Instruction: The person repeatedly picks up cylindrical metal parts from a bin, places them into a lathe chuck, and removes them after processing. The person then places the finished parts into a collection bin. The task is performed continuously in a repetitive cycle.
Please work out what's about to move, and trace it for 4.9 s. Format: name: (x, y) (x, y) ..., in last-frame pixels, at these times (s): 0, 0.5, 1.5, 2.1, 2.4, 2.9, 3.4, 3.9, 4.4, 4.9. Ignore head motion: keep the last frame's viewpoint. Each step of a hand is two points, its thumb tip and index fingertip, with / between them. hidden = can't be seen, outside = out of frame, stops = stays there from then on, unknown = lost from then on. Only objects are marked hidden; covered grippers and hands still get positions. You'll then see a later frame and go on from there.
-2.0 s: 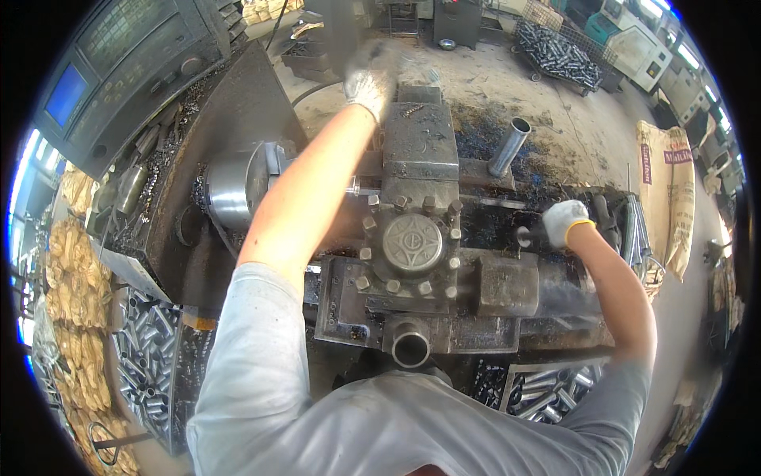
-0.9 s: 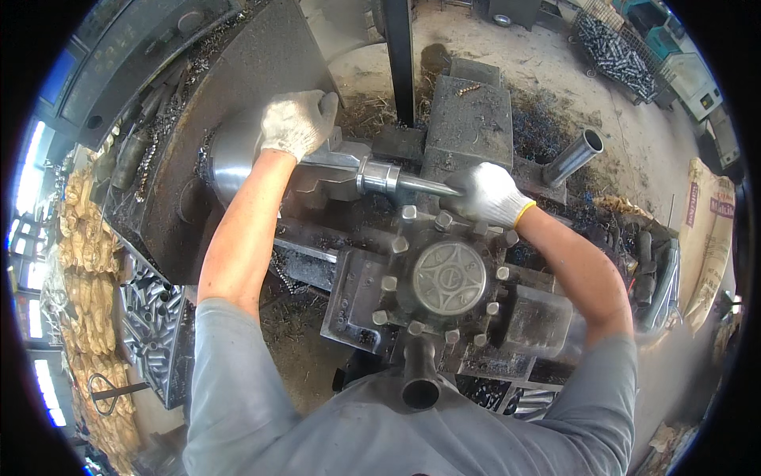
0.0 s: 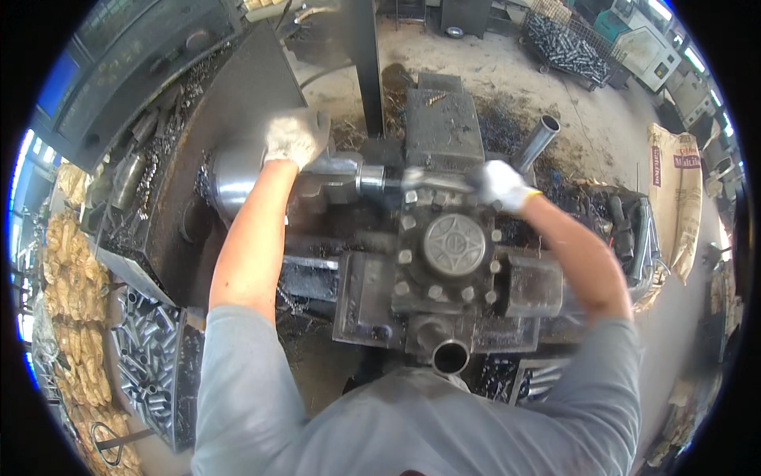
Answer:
flared steel tube: (371, 178) (371, 178) (364, 177) (415, 152) (294, 310) (412, 377) hidden hidden hidden hidden
flared steel tube: (444, 350) (444, 350) (444, 350) (444, 350) (444, 350) (444, 350) (444, 350) (300, 340) (316, 213) (369, 172)
steel plug gauge: (438, 181) (566, 215) hidden hidden hidden hidden hidden hidden hidden hidden
split steel sleeve half: hidden hidden hidden (452, 144) (349, 295) (337, 326) (350, 350) (298, 307) (356, 228) hidden
split steel sleeve half: hidden hidden hidden hidden hidden (379, 316) (379, 316) (374, 300) (363, 196) hidden
left hand: (325, 112)/(311, 121) (218, 322)/(220, 320) (278, 152)/(267, 134) (294, 152)/(276, 131) (366, 298)/(352, 267) (327, 295)/(352, 305) (340, 322)/(367, 328) (299, 296)/(321, 299) (368, 273)/(366, 245) (213, 330)/(226, 326)
right hand: (469, 196)/(465, 184) (565, 247)/(565, 244) (387, 198)/(380, 166) (474, 168)/(481, 142) (372, 330)/(380, 276) (421, 404)/(428, 388) (467, 361)/(492, 331) (369, 319)/(385, 296) (379, 253)/(367, 183) (392, 193)/(394, 168)

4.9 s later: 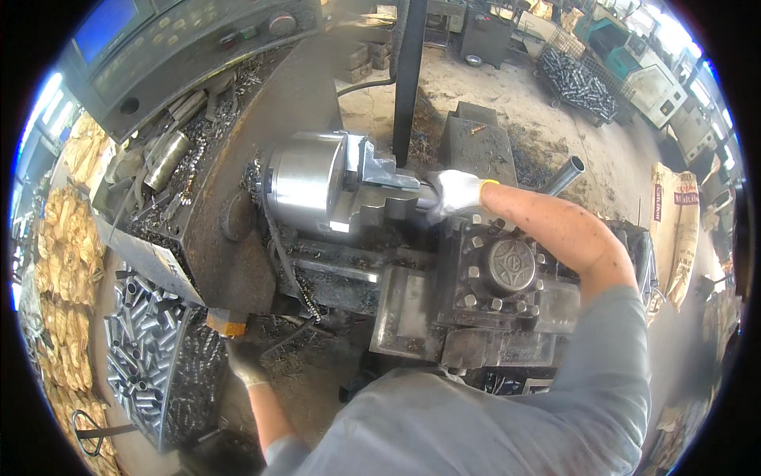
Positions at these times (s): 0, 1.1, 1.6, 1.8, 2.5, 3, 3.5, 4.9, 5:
left hand: (227, 337)/(241, 334) (249, 79)/(231, 38) (334, 405)/(328, 399) outside outside outside outside outside outside
right hand: (439, 217)/(438, 193) (465, 353)/(465, 338) (369, 398)/(362, 387) (313, 441)/(305, 434) outside unknown

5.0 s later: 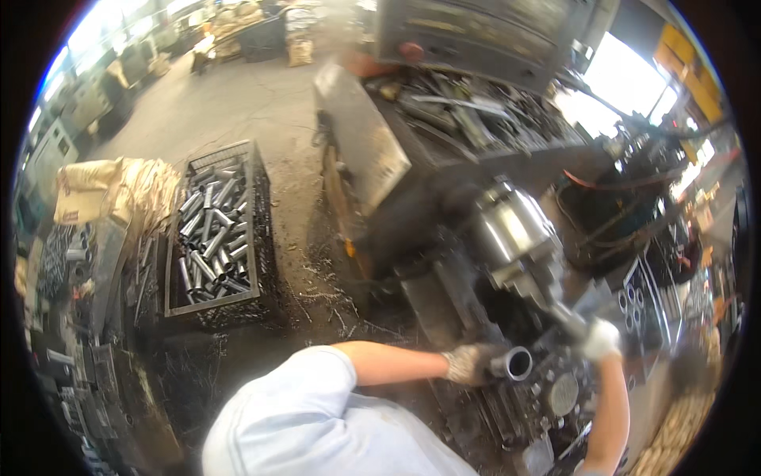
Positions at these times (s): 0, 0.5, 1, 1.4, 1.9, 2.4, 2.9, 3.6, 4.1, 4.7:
flared steel tube: (571, 324) (465, 352) (425, 391) (483, 436) stops
flared steel tube: (509, 364) (503, 366) (503, 366) (503, 366) (458, 346) (449, 344) (571, 309) (550, 320) (555, 315) (555, 315)
split steel sleeve half: hidden (460, 365) (410, 362) (449, 348) (433, 339) (441, 339) (571, 327) hidden hidden hidden
split steel sleeve half: hidden hidden (452, 369) (452, 369) (452, 369) (461, 351) (582, 317) hidden hidden hidden
left hand: (494, 379)/(507, 353) (469, 380)/(471, 349) (423, 333)/(434, 356) (463, 316)/(472, 338) (453, 311)/(457, 335) (459, 311)/(477, 338) (485, 309)/(487, 301) (312, 230)/(318, 246) (344, 203)/(333, 188) (429, 276)/(441, 259)
right hand: (570, 347)/(584, 330) (446, 392)/(487, 372) (400, 409)/(418, 398) (465, 441)/(477, 435) (428, 376)/(428, 376) (438, 362)/(448, 361) (579, 347)/(598, 315) (542, 342)/(549, 343) (586, 413)/(598, 405) outside/(489, 469)

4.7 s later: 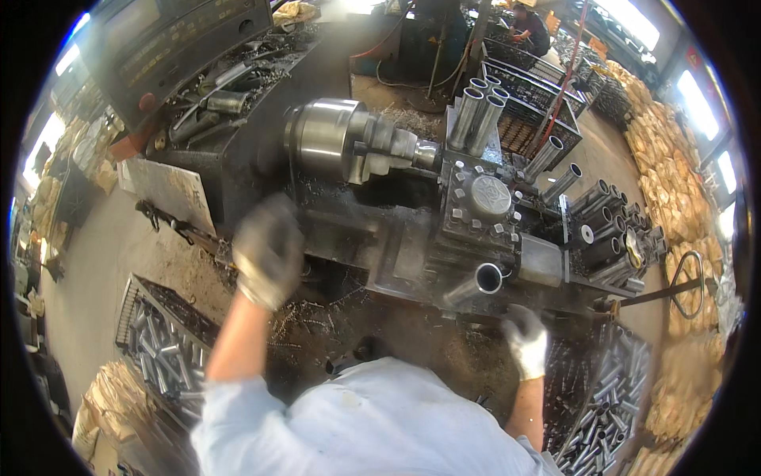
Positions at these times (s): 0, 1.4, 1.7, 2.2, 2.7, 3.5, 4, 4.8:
flared steel tube: (473, 287) outside stops
left hand: (291, 225)/(284, 205) outside outside outside (399, 460)/(401, 456) unknown
right hand: (509, 322)/(515, 304) outside outside unknown

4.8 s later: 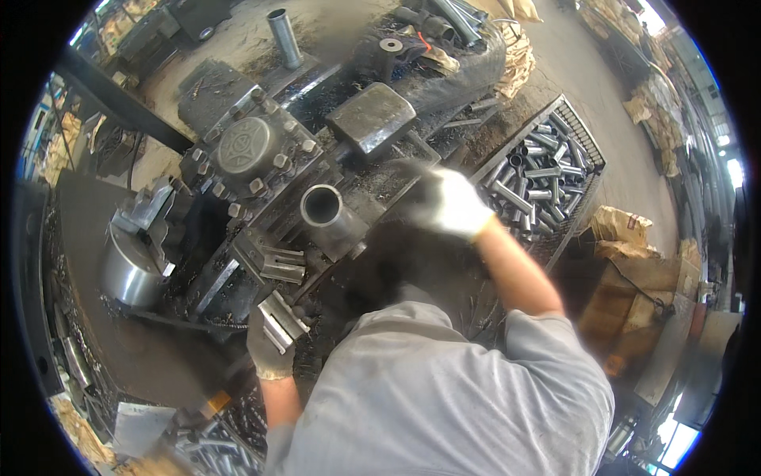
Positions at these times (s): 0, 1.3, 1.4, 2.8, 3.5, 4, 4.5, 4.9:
flared steel tube: (332, 221) (171, 152) (189, 150) (169, 197) hidden hidden hidden hidden
split steel sleeve half: (282, 321) (185, 144) (201, 142) hidden hidden hidden hidden hidden
split steel sleeve half: (283, 264) (173, 136) (189, 139) hidden hidden hidden hidden hidden
left hand: (249, 307)/(271, 291) (210, 328)/(212, 307) (228, 340)/(230, 325) (59, 278)/(33, 282) (428, 428)/(429, 426) (605, 330)/(604, 321) (522, 372)/(530, 367) (378, 473)/(379, 466)
right hand: (411, 209)/(408, 166) (204, 126)/(177, 117) (218, 123)/(195, 117) (305, 254)/(285, 247) (322, 363)/(316, 362) (407, 443)/(401, 443) (388, 461)/(384, 458) (277, 471)/(272, 471)

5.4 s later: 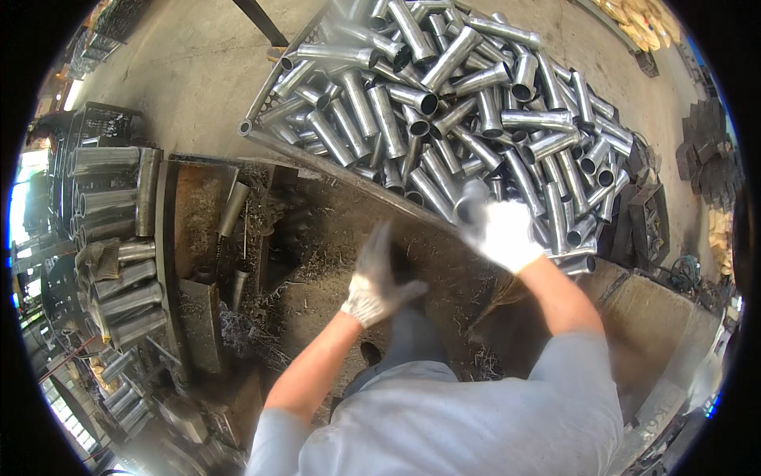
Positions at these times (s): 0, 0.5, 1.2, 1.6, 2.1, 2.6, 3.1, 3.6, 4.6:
flared steel tube: (173, 449) (173, 449) (173, 449) (173, 449) (173, 449) (173, 449) (169, 444) (167, 433) (250, 468)
flared steel tube: (474, 208) (308, 358) outside (215, 462) (214, 472) stops
flared steel tube: hidden hidden (159, 410) (118, 403) stops
left hand: (418, 277)/(393, 231) (331, 370)/(308, 355) (267, 468)/(265, 469) (219, 449)/(210, 449) (218, 473)/outside (184, 467)/(176, 473) (185, 468)/(177, 474) (184, 467)/(177, 473) (243, 469)/(240, 461)
right hand: (462, 222)/(473, 217) (429, 145)/(432, 138) (158, 429)/(157, 429) (119, 412)/(113, 399) (123, 406)/(113, 395) (147, 431)/(148, 428) (175, 438)/(168, 427) (168, 424)/(158, 414) (262, 470)/(252, 458)

